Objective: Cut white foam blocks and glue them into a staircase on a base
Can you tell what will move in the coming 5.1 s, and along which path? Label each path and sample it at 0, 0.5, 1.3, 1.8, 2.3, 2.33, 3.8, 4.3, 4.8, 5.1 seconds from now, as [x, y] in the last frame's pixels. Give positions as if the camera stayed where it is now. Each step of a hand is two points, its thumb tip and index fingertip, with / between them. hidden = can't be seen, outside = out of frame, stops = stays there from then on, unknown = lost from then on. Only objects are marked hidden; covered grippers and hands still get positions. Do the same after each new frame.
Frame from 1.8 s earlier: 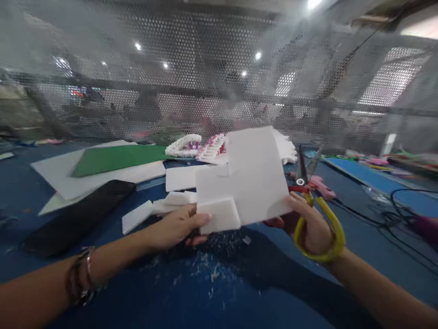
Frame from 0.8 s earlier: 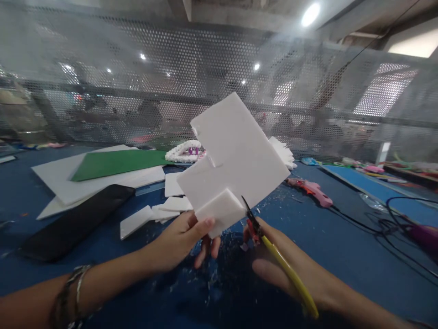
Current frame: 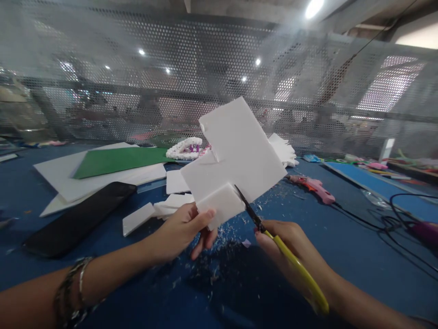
large white foam sheet: [237, 155] [234, 154] [242, 153] [244, 152] [241, 156] [241, 158] [242, 158] [244, 160] [244, 156] [248, 152]
small white foam block: [222, 205] [221, 204] [224, 209] [229, 214] [229, 214] [228, 213] [210, 187] [213, 191] [213, 193] [217, 199]
left hand: [222, 211]/[212, 237] [222, 210]/[209, 242] [223, 219]/[212, 242] [226, 224]/[215, 247] [228, 224]/[218, 249] [228, 223]/[218, 248] [211, 190]/[212, 193] [215, 195]/[218, 199] [214, 198]/[216, 195] [216, 203]/[218, 201]
right hand: [251, 234]/[271, 255] [251, 234]/[264, 249] [254, 246]/[250, 245] [249, 237]/[269, 252] [251, 235]/[278, 253] [250, 235]/[277, 253] [260, 241]/[261, 253] [252, 239]/[257, 251] [250, 235]/[262, 249] [249, 230]/[254, 246]

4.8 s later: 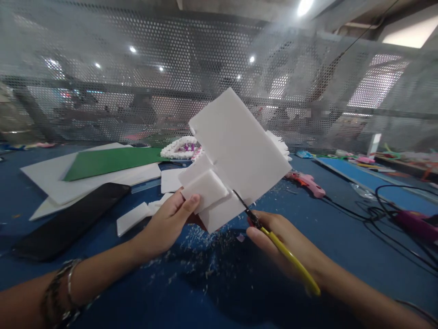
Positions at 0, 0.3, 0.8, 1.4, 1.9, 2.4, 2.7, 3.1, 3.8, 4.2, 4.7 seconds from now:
yellow and red handled scissors: [264, 230] [265, 228] [265, 227] [262, 225] [262, 221] [257, 224] [259, 227] [256, 225] [261, 226] stops
large white foam sheet: [236, 153] [240, 149] [238, 149] [238, 146] [234, 141] [239, 160] [241, 162] [239, 160] [242, 162] [245, 150] [248, 161]
small white foam block: [207, 190] [210, 196] [211, 194] [211, 194] [212, 195] [206, 188] [208, 194] [210, 197] [215, 201] [216, 203] [220, 211]
white foam strip: hidden hidden hidden hidden hidden hidden hidden hidden hidden [227, 223] [228, 232]
left hand: [207, 194]/[210, 192] [209, 200]/[212, 197] [205, 198]/[210, 202] [204, 196]/[209, 195] [212, 199]/[212, 192] [207, 194]/[211, 199] [207, 199]/[213, 205] [211, 201]/[211, 203] [214, 204]/[216, 198] [215, 208]/[218, 203] [220, 212]/[225, 207]
right hand: [242, 229]/[255, 241] [241, 224]/[248, 240] [238, 227]/[257, 239] [237, 233]/[254, 238] [236, 228]/[250, 221] [242, 231]/[246, 232] [241, 229]/[250, 238] [241, 223]/[246, 234] [238, 224]/[254, 241] [239, 228]/[244, 235] [241, 223]/[254, 238]

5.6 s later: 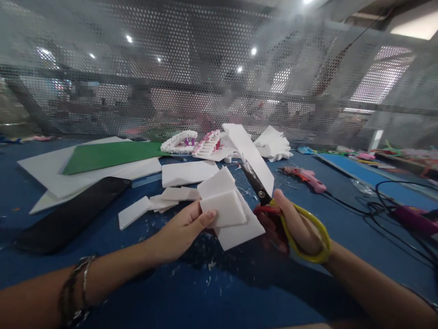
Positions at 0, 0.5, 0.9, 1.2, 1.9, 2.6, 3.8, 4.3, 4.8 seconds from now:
yellow and red handled scissors: [279, 214] [272, 205] [272, 197] [260, 203] [235, 187] [236, 198] [244, 200] [243, 202] [238, 206]
large white foam sheet: [250, 159] [217, 178] stops
small white foam block: [224, 209] [210, 199] [227, 219] [227, 217] [211, 203] [212, 223] stops
white foam strip: [237, 228] [217, 214] [211, 249] [214, 246] [225, 225] [237, 242] [238, 246] [237, 246] [235, 242]
left hand: [223, 208]/[227, 208] [207, 197]/[212, 190] [221, 220]/[217, 227] [225, 222]/[224, 220] [206, 195]/[202, 196] [225, 220]/[220, 236] [230, 226]/[222, 204] [224, 224]/[216, 210] [219, 219]/[216, 210]
right hand: [270, 189]/[277, 237] [275, 184]/[267, 220] [243, 213]/[253, 213] [230, 215]/[239, 210] [214, 202]/[225, 196] [216, 219]/[225, 205] [220, 217]/[232, 208] [221, 212]/[231, 208] [219, 222]/[225, 211]

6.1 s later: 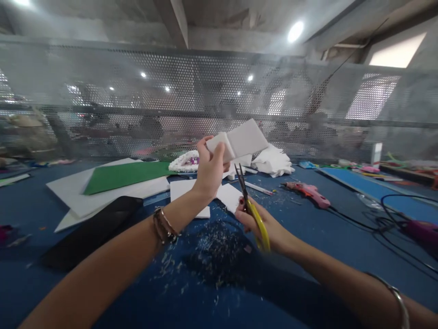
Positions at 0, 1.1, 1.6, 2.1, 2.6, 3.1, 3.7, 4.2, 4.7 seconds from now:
yellow and red handled scissors: [249, 207] [257, 203] [259, 202] [255, 203] [256, 201] [255, 205] [256, 205] [259, 202] [262, 202]
small white foam block: [220, 148] [233, 160] [234, 164] [231, 166] [234, 169] [236, 174] [235, 175] [239, 185] [243, 184]
white foam strip: [244, 140] [260, 157] [259, 159] [253, 160] [258, 165] [261, 169] [256, 173] [263, 179] [261, 189]
left hand: [221, 143]/[213, 141] [235, 157]/[228, 152] [235, 160]/[229, 155] [229, 162]/[224, 158] [235, 169]/[228, 161] [236, 171]/[230, 164] [235, 173]/[230, 166] [241, 185]/[235, 176] [243, 181]/[239, 173]
right hand: [231, 213]/[240, 214] [246, 204]/[249, 220] [250, 194]/[259, 224] [247, 191]/[255, 229] [246, 188]/[251, 221] [249, 187]/[246, 219] [250, 185]/[253, 218] [249, 186]/[254, 216] [257, 180]/[257, 212]

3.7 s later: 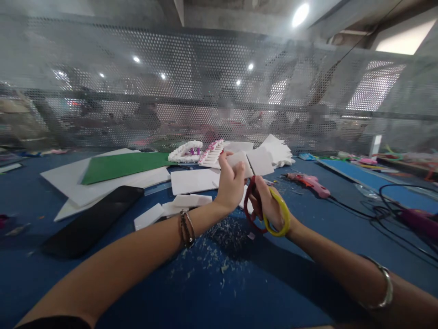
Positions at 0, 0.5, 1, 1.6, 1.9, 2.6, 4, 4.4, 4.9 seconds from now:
yellow and red handled scissors: [261, 194] [264, 191] [267, 191] [282, 174] [263, 187] [275, 176] [278, 176] [268, 181] [272, 181]
small white foam block: [239, 164] [243, 175] [246, 173] [213, 191] [206, 191] [239, 180] [245, 189] [245, 193] [246, 186]
white foam strip: [260, 163] [267, 169] [264, 179] [260, 189] [254, 189] [256, 190] [259, 191] [258, 193] [256, 188]
left hand: [239, 162]/[234, 155] [244, 174]/[239, 165] [247, 171]/[243, 163] [216, 193]/[222, 191] [210, 189]/[206, 190] [242, 178]/[235, 181] [251, 191]/[247, 192] [251, 192]/[242, 195] [244, 188]/[247, 178]
right hand: [255, 174]/[257, 207] [253, 175]/[258, 205] [262, 169]/[262, 201] [266, 179]/[279, 184] [258, 198]/[270, 190] [255, 188]/[272, 186] [260, 184]/[273, 182] [253, 192]/[261, 189] [254, 188]/[266, 187]

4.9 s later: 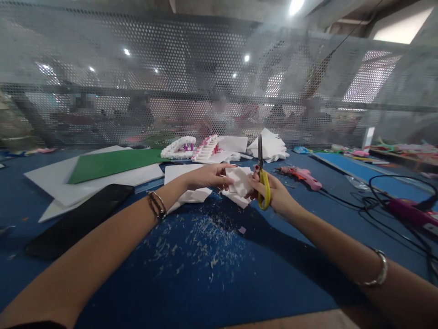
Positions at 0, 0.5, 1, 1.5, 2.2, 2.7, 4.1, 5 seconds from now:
left hand: [235, 183]/[239, 172] [232, 181]/[242, 178] [238, 178]/[233, 183] [241, 197]/[243, 167] [233, 192]/[243, 167] [238, 193]/[247, 167] [245, 181]/[248, 182] [243, 181]/[242, 180]
right hand: [244, 182]/[257, 181] [242, 188]/[256, 183] [242, 186]/[256, 181] [244, 186]/[256, 180] [248, 180]/[260, 178] [251, 173]/[260, 178] [245, 182]/[261, 177] [249, 182]/[262, 178]

